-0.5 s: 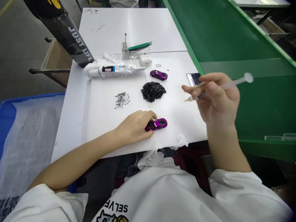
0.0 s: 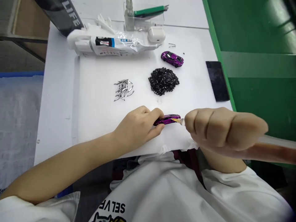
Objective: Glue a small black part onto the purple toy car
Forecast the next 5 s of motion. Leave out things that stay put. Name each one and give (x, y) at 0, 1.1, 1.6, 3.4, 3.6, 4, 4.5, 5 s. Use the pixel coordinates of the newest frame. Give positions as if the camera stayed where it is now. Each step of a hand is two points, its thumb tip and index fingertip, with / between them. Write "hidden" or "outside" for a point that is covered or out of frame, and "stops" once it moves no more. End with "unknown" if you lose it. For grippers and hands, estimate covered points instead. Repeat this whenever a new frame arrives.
glue syringe: (203, 126) (199, 126) (207, 82) hidden (218, 78) (222, 76) stops
small black part: hidden hidden hidden hidden hidden hidden (162, 95) (173, 99)

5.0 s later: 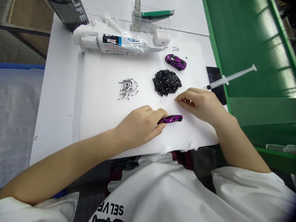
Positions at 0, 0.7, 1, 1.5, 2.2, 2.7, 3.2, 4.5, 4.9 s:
small black part: (176, 101) (178, 110) (170, 122) (166, 121) hidden hidden hidden hidden hidden
right hand: (180, 100)/(177, 101) (178, 107)/(177, 110) (171, 120)/(172, 121) (170, 122)/(169, 123) (178, 118)/(178, 120) (169, 122)/(169, 122) (169, 122)/(168, 123) (224, 91)/(222, 88) (227, 91)/(223, 88)

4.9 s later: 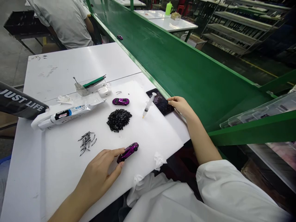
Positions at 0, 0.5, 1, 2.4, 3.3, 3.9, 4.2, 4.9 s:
purple toy car: (128, 152) (132, 157) (132, 157) stops
thin silver trim strip: hidden hidden (97, 140) (151, 202) (132, 155) (128, 157) hidden hidden
white wiping tissue: hidden (131, 199) (141, 192) (149, 200) (144, 198) stops
left hand: (121, 162)/(124, 153) (122, 179)/(126, 157) (131, 205)/(130, 199) (153, 203)/(150, 203) (125, 169)/(123, 160) (126, 159)/(125, 159) (122, 165)/(121, 166) (124, 166)/(127, 168)
right hand: (169, 103)/(167, 101) (168, 107)/(163, 106) (94, 143)/(102, 138) (152, 197)/(152, 201) (135, 155)/(136, 152) (133, 155)/(133, 153) (135, 152)/(132, 148) (136, 153)/(132, 151)

